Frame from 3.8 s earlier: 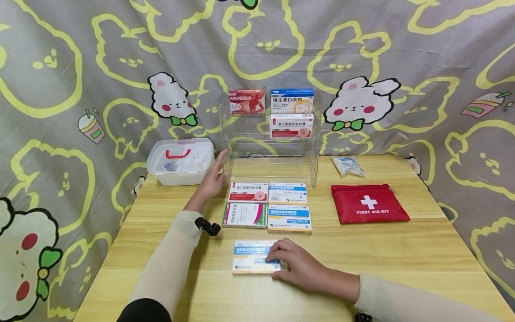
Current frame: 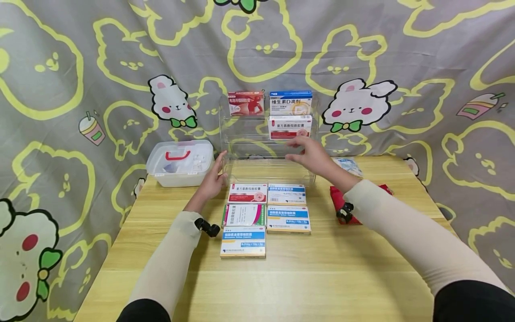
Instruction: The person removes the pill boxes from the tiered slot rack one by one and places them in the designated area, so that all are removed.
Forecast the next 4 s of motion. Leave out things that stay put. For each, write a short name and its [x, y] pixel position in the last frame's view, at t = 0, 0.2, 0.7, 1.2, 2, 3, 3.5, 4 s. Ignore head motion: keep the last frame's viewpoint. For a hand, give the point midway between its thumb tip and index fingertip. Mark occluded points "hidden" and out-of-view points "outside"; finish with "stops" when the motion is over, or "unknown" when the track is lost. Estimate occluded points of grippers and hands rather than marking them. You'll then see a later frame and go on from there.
white and red pill box: [290, 127] [290, 127] [290, 127] [290, 128] [289, 129] [286, 118] [280, 120] [279, 135]
right hand: [286, 151] [289, 139] [290, 118] [291, 118] [289, 120] [287, 108] [283, 109] [282, 126]

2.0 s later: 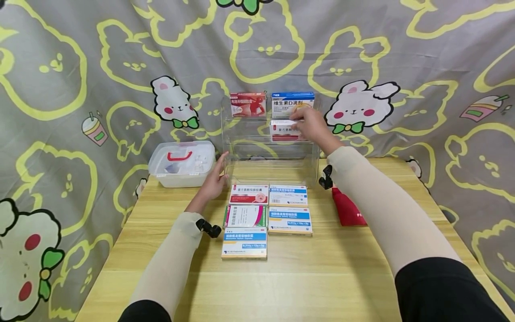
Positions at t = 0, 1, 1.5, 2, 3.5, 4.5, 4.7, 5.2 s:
white and red pill box: [291, 131] [288, 119] [282, 121] [281, 136] [294, 217] [301, 258] [304, 262] [305, 265]
right hand: [291, 122] [289, 109] [285, 111] [284, 127] [293, 205] [300, 246] [301, 249] [302, 252]

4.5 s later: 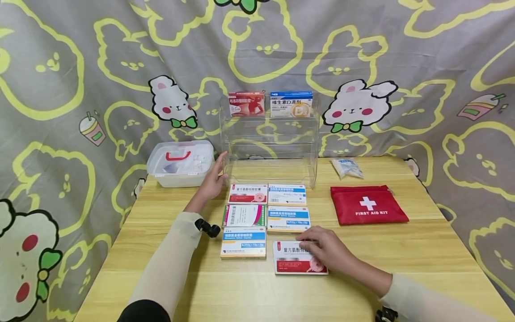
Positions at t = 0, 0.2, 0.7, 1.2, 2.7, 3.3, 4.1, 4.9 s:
white and red pill box: [300, 257] [302, 261] [304, 264] [304, 265] [296, 249] stops
right hand: [298, 245] [300, 248] [300, 251] [303, 252] [300, 254] [298, 253] [294, 233] [282, 171]

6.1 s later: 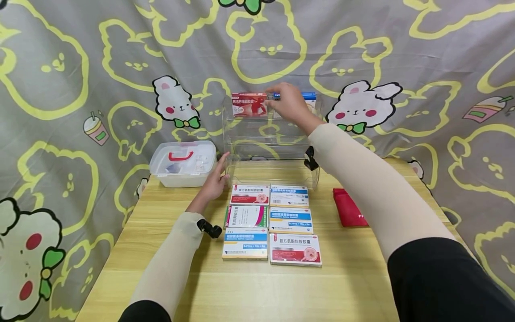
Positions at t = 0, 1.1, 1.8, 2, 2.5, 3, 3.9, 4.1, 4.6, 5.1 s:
red ibuprofen box: [249, 106] [250, 105] [249, 107] [249, 106] [249, 105] [252, 103] [250, 93] [252, 96] [260, 120] [279, 153]
right hand: [265, 95] [264, 96] [264, 98] [263, 98] [264, 95] [265, 91] [267, 78] [269, 81] [278, 103] [297, 138]

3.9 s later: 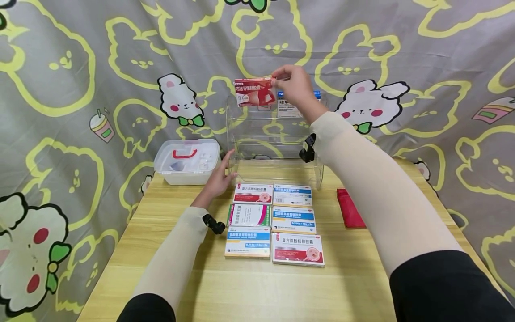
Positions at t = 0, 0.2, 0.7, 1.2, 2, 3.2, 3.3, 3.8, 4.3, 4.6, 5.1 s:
red ibuprofen box: [255, 92] [256, 95] [264, 118] [283, 152] [294, 213] [251, 267] [251, 268] [250, 270] [250, 270] stops
right hand: [272, 77] [274, 79] [283, 102] [302, 137] [312, 200] [267, 255] [265, 256] [265, 262] [265, 261] [264, 262] [263, 266]

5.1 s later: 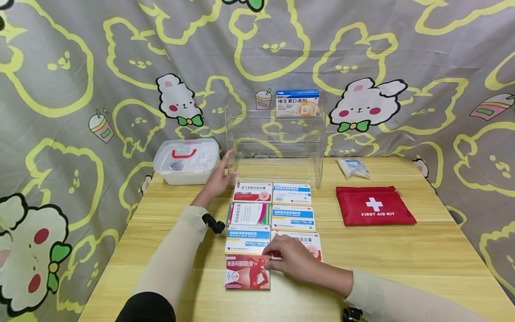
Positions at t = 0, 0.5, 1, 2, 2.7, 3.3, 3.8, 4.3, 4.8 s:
right hand: [262, 265] [262, 267] [260, 276] [259, 273] [265, 249] [283, 178] [298, 124] [310, 91] [312, 91]

